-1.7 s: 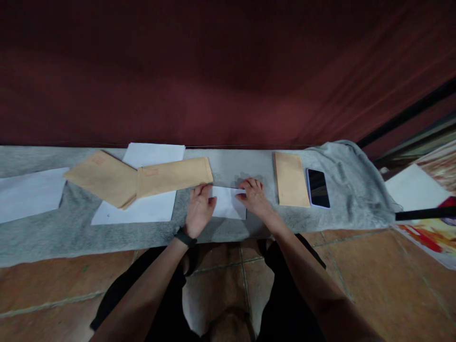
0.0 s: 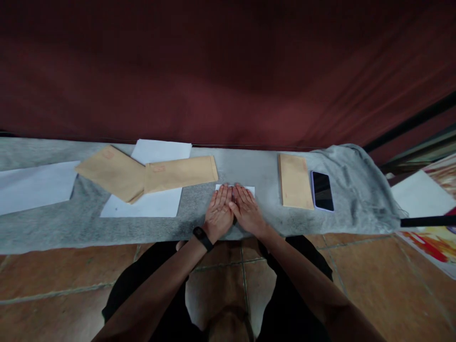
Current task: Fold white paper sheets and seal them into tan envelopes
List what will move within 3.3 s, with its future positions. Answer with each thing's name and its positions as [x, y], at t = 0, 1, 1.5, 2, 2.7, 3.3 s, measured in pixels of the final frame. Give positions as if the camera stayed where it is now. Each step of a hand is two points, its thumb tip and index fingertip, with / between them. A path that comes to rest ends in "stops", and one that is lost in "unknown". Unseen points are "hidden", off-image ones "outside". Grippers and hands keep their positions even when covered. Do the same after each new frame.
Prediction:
folded white paper sheet: [235, 198] [242, 204] stops
tan envelope: [181, 173] [181, 175] [202, 189] [206, 193] [207, 198] [211, 195]
left hand: [229, 207]/[232, 189] [198, 186]/[198, 173] [216, 201]/[220, 196] [224, 206]/[229, 201] [228, 211]/[230, 213] [228, 213]/[225, 180]
right hand: [230, 205]/[231, 189] [243, 195]/[239, 187] [239, 183]/[233, 180] [240, 188]/[236, 182] [241, 196]/[239, 187] [240, 199]/[236, 196]

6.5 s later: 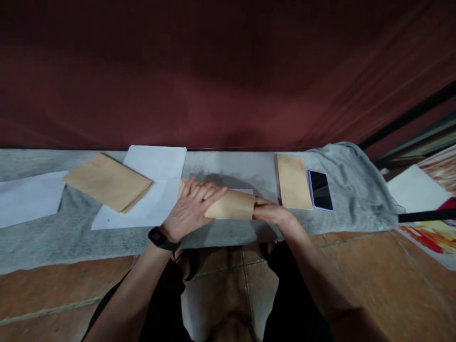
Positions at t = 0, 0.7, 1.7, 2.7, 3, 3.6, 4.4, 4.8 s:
folded white paper sheet: [241, 191] [232, 204] [251, 178] [246, 190] [244, 192] [246, 194] hidden hidden
tan envelope: [216, 201] [182, 194] [187, 192] [190, 192] [196, 194] [208, 194] [214, 195] [225, 182]
left hand: [212, 213]/[224, 188] [183, 208]/[179, 175] [189, 207]/[186, 174] [194, 208]/[192, 174] [200, 209]/[200, 175] [211, 210]/[214, 177] [217, 210]/[219, 178] [219, 198]/[208, 169]
right hand: [246, 202]/[240, 196] [243, 207]/[253, 199] [273, 179]/[276, 181] [263, 187]/[266, 194] [256, 189]/[258, 196] [247, 190]/[246, 190] [246, 193]/[247, 185] [250, 190]/[250, 187]

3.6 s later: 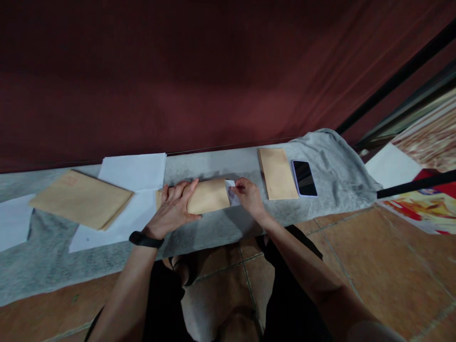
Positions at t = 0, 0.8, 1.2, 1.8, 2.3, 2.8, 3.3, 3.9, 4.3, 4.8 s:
tan envelope: [194, 198] [199, 198] [209, 184] [215, 175] [210, 185] stops
left hand: [199, 214]/[196, 181] [204, 213]/[201, 181] [204, 201]/[188, 173] [221, 202]/[215, 193] [211, 213]/[202, 195] [208, 212]/[198, 193] [217, 180]/[216, 168] [222, 189]/[225, 176] [227, 209]/[229, 193] [232, 230]/[231, 212]

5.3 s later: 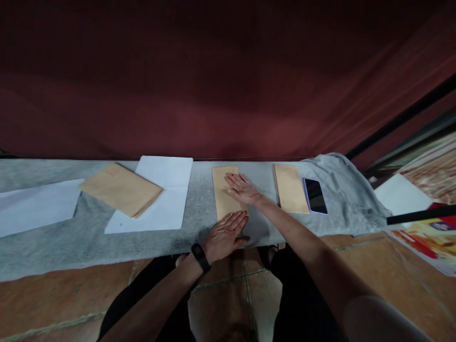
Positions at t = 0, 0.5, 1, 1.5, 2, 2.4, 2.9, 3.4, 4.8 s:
left hand: [247, 242]/[248, 220] [246, 243]/[248, 220] [246, 244]/[244, 226] [246, 244]/[249, 220] [236, 233]/[245, 220] [232, 223]/[237, 217] [230, 217]/[233, 216] [229, 214]/[230, 213] [247, 217]/[248, 203]
right hand: [229, 191]/[226, 179] [224, 193]/[221, 181] [226, 218]/[217, 210] [221, 190]/[215, 181] [231, 202]/[225, 191] [240, 223]/[234, 208] [244, 214]/[238, 210] [244, 213]/[237, 211] [236, 231]/[240, 215]

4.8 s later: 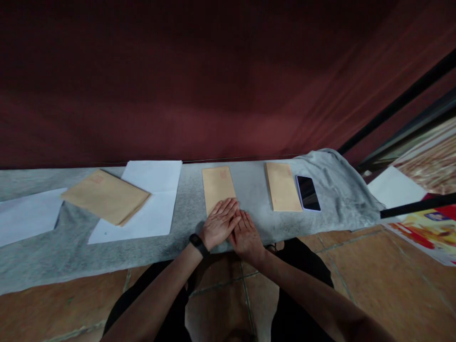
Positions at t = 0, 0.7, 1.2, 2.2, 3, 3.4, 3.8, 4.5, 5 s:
tan envelope: [219, 194] [219, 194] [219, 194] [220, 192] [233, 190] [225, 195] stops
left hand: [238, 218]/[240, 204] [228, 188]/[226, 176] [232, 183]/[230, 173] [213, 216]/[208, 210] [235, 210]/[224, 200] [219, 219]/[212, 206] [235, 212]/[237, 201] [234, 185]/[234, 175] [236, 204]/[239, 192]
right hand: [229, 233]/[232, 216] [226, 232]/[226, 216] [226, 233]/[226, 216] [227, 228]/[234, 212] [235, 210]/[231, 215] [234, 222]/[227, 223] [226, 241]/[225, 223] [233, 232]/[225, 225] [240, 223]/[229, 226]

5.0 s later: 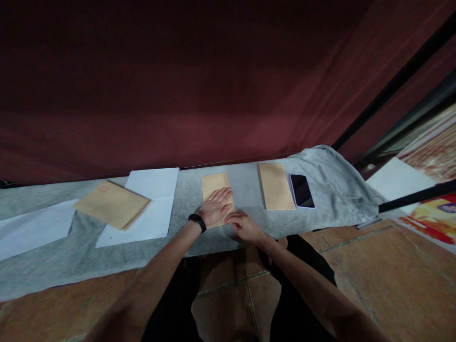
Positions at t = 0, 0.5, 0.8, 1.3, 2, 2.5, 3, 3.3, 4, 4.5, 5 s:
left hand: [229, 206]/[232, 194] [231, 224]/[237, 210] [238, 244]/[238, 224] [238, 250]/[239, 225] [238, 250]/[240, 225] [237, 253]/[240, 230] [236, 253]/[242, 229] [232, 253]/[238, 230] [221, 222]/[222, 207] [230, 208]/[231, 195] [229, 192]/[229, 182]
right hand: [233, 224]/[223, 228] [239, 215]/[232, 219] [229, 219]/[223, 215] [216, 201]/[212, 191] [210, 208]/[204, 199] [212, 222]/[203, 216] [215, 190]/[215, 180] [218, 203]/[215, 192] [227, 234]/[221, 218] [226, 242]/[221, 225] [230, 233]/[221, 226]

